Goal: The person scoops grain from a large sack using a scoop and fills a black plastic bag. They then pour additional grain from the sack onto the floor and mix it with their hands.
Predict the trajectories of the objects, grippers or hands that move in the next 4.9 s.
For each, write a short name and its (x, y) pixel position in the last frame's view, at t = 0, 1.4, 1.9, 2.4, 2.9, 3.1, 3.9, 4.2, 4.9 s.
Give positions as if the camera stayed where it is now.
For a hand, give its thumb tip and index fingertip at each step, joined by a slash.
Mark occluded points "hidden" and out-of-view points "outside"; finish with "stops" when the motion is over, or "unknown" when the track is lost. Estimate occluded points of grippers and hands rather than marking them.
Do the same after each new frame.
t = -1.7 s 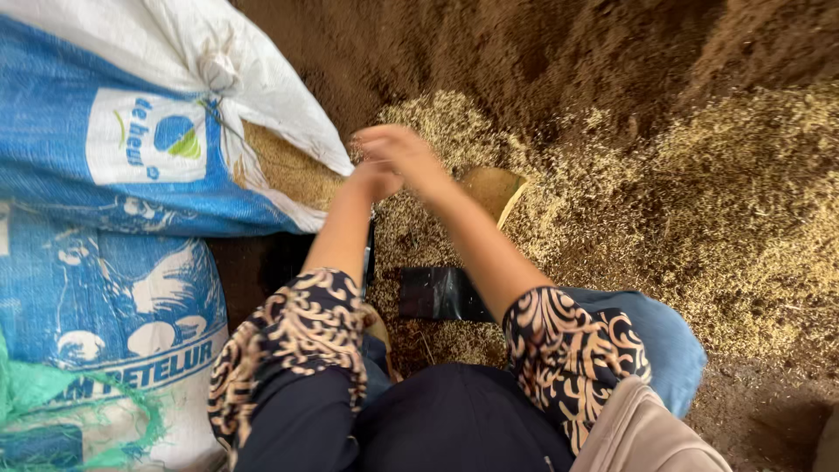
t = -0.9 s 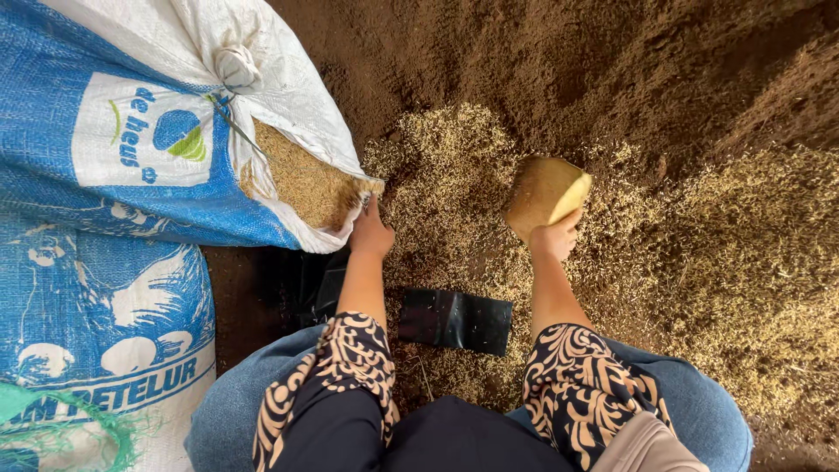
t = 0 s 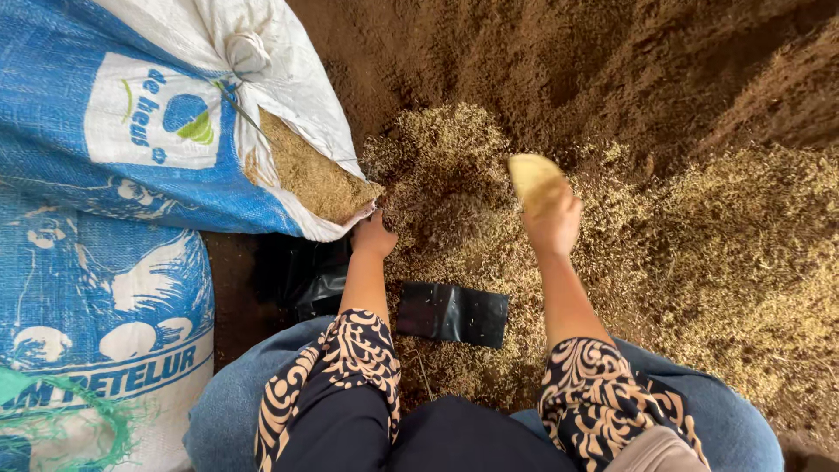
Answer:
yellow plastic scoop: (537, 184) (551, 233) stops
black plastic bag: (452, 313) (471, 193) (492, 215) (487, 233) (469, 201) (479, 183) (480, 201) (483, 204) (487, 214)
left hand: (393, 237)/(376, 210) (462, 224)/(448, 206) (486, 205)/(487, 206) (487, 204)/(494, 208) (468, 209)/(466, 204) (410, 203)/(412, 209) (459, 176)/(460, 173) (465, 180)/(468, 176) (481, 203)/(480, 194)
right hand: (533, 207)/(566, 182) (483, 206)/(484, 199) (523, 189)/(513, 189) (505, 206)/(492, 193) (485, 189)/(476, 192) (507, 173)/(497, 172) (471, 178)/(471, 172) (478, 180)/(475, 183) (486, 189)/(486, 200)

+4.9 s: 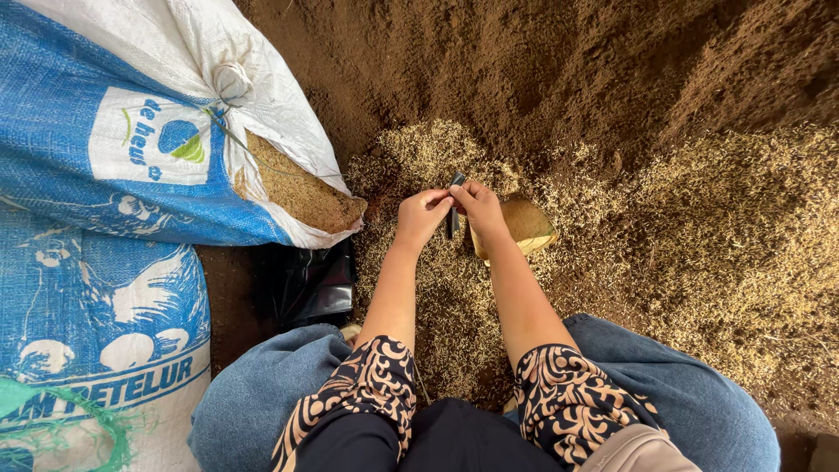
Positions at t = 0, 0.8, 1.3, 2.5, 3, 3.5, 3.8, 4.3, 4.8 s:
black plastic bag: (454, 207) (450, 188) (467, 204) (465, 201) (478, 210) (443, 200) (439, 210) (442, 192) (450, 205)
left hand: (450, 201)/(450, 193) (412, 194)/(412, 195) (436, 200)/(435, 207) (427, 188)/(437, 194) (448, 204)/(447, 206) (428, 197)/(427, 200) (430, 194)/(430, 191) (442, 199)/(444, 193) (447, 202)/(449, 195)
right hand: (454, 188)/(456, 198) (490, 197)/(486, 189) (504, 185)/(502, 177) (490, 182)/(494, 198) (474, 197)/(467, 199) (447, 193)/(445, 186) (440, 200)/(437, 192) (447, 191)/(445, 197) (453, 189)/(456, 197)

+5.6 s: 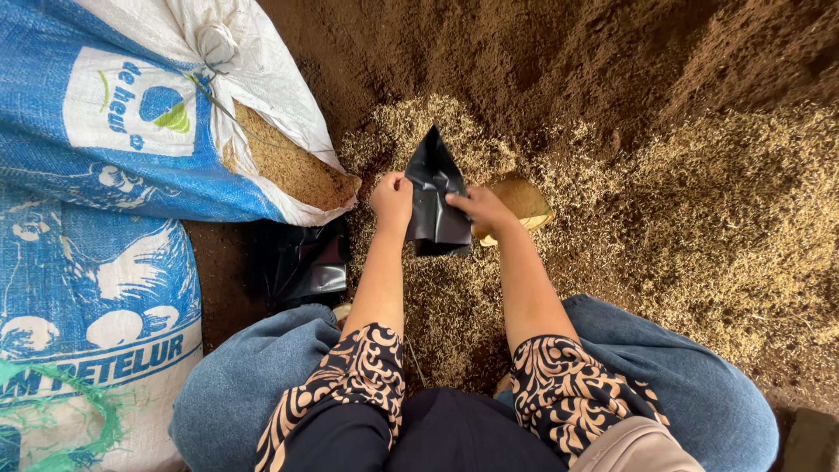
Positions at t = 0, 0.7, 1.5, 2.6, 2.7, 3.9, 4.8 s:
yellow plastic scoop: (519, 206) (519, 206) (519, 206) (519, 206) (519, 206) (505, 198) (521, 191)
black plastic bag: (437, 197) (432, 194) (439, 187) (422, 209) (425, 207) (418, 245) (434, 228)
left hand: (408, 177)/(407, 176) (404, 184)/(399, 176) (413, 199)/(409, 195) (389, 197)/(392, 193) (397, 198)/(400, 195) (400, 235)/(378, 222) (374, 134)/(377, 150)
right hand: (454, 195)/(458, 195) (453, 178)/(480, 152) (446, 189)/(466, 175) (454, 209)/(452, 182) (464, 204)/(460, 187) (505, 200)/(552, 205) (543, 211)/(570, 182)

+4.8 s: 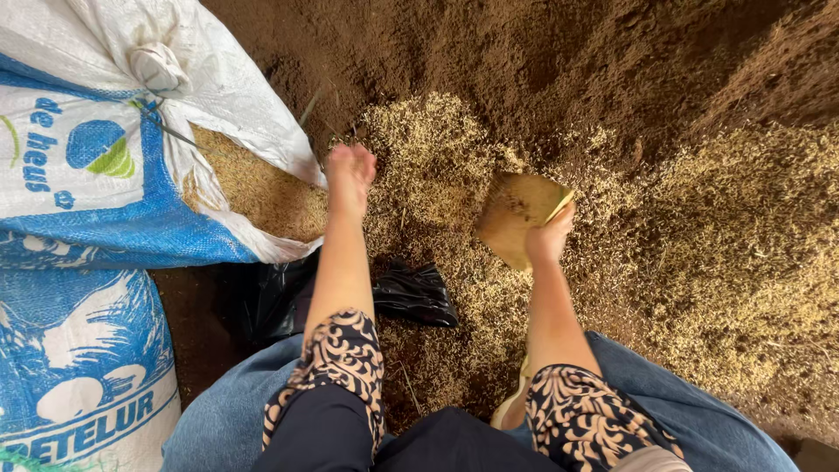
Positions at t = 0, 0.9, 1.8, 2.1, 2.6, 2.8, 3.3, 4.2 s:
yellow plastic scoop: (522, 218) (469, 223) (496, 217) (470, 215) (430, 239) (413, 228) (455, 215) (568, 203)
black plastic bag: (414, 294) (414, 294) (429, 294) (420, 263) (416, 269) (414, 273) (407, 260) (432, 258)
left hand: (353, 148)/(357, 163) (429, 206)/(410, 196) (407, 262)/(408, 256) (398, 244)/(387, 231) (393, 239)/(383, 229) (387, 236)/(381, 227) (368, 247)/(367, 238) (378, 213)/(358, 207)
right hand: (544, 234)/(574, 202) (480, 218)/(509, 201) (522, 212)/(519, 209) (504, 210)/(521, 196) (437, 232)/(462, 192) (410, 247)/(428, 196) (449, 219)/(480, 165) (577, 215)/(621, 193)

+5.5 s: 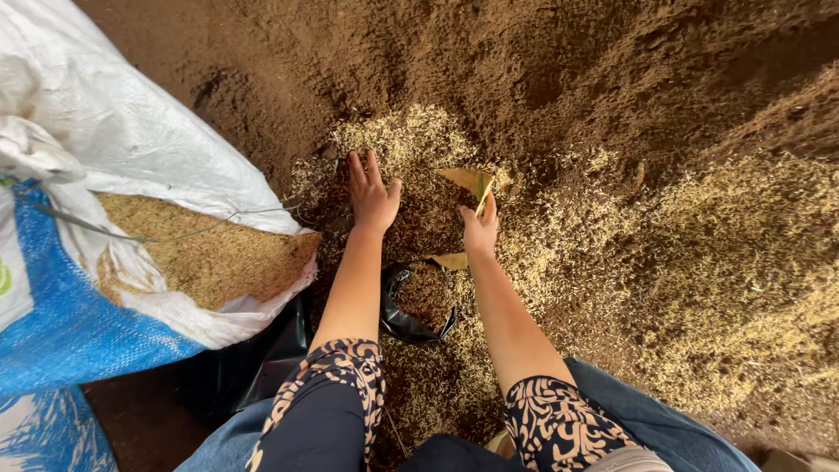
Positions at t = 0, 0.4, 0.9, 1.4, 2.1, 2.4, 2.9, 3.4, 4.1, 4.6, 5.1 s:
yellow plastic scoop: (461, 214) (460, 216) (474, 232) (459, 295) (394, 298) (509, 282) (540, 285) stops
black plastic bag: (418, 302) (418, 302) (418, 302) (414, 324) (373, 310) (375, 304) (379, 299) (406, 309) (425, 314) (429, 289) (449, 287)
left hand: (396, 175)/(367, 150) (442, 210)/(441, 196) (428, 209)/(408, 197) (389, 250)/(384, 248) (328, 247)/(326, 243) (328, 251)/(324, 248) (334, 246)/(330, 244) (361, 268)/(352, 263) (381, 247)/(378, 249) (385, 261)/(382, 265) (407, 249)/(402, 252)
right hand: (464, 207)/(492, 190) (470, 210)/(489, 189) (496, 223)/(516, 207) (481, 271)/(509, 235) (396, 280)/(433, 238) (525, 256)/(580, 252) (427, 279)/(429, 283) (446, 268)/(458, 260) (478, 276)/(484, 289) (469, 267)/(471, 252) (404, 302)/(421, 279)

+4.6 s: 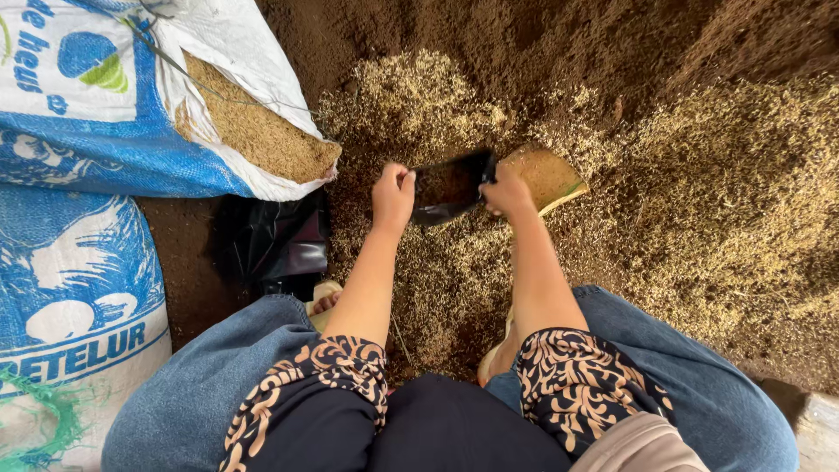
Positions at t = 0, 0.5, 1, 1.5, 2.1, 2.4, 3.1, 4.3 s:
black plastic bag: (448, 187) (466, 179) (462, 169) (464, 174) (462, 173) (458, 177) (465, 179) (461, 186)
left hand: (411, 174)/(408, 179) (430, 163)/(425, 167) (417, 204)/(428, 223) (427, 210)/(415, 201) (422, 160)/(414, 185) (424, 174)/(415, 167) (440, 168)/(435, 166) (448, 165)/(443, 154)
right hand: (483, 191)/(486, 180) (426, 208)/(441, 196) (469, 173)/(481, 174) (458, 169)/(468, 177) (473, 174)/(459, 175) (421, 191)/(417, 192) (420, 187)/(419, 193) (453, 181)/(450, 187)

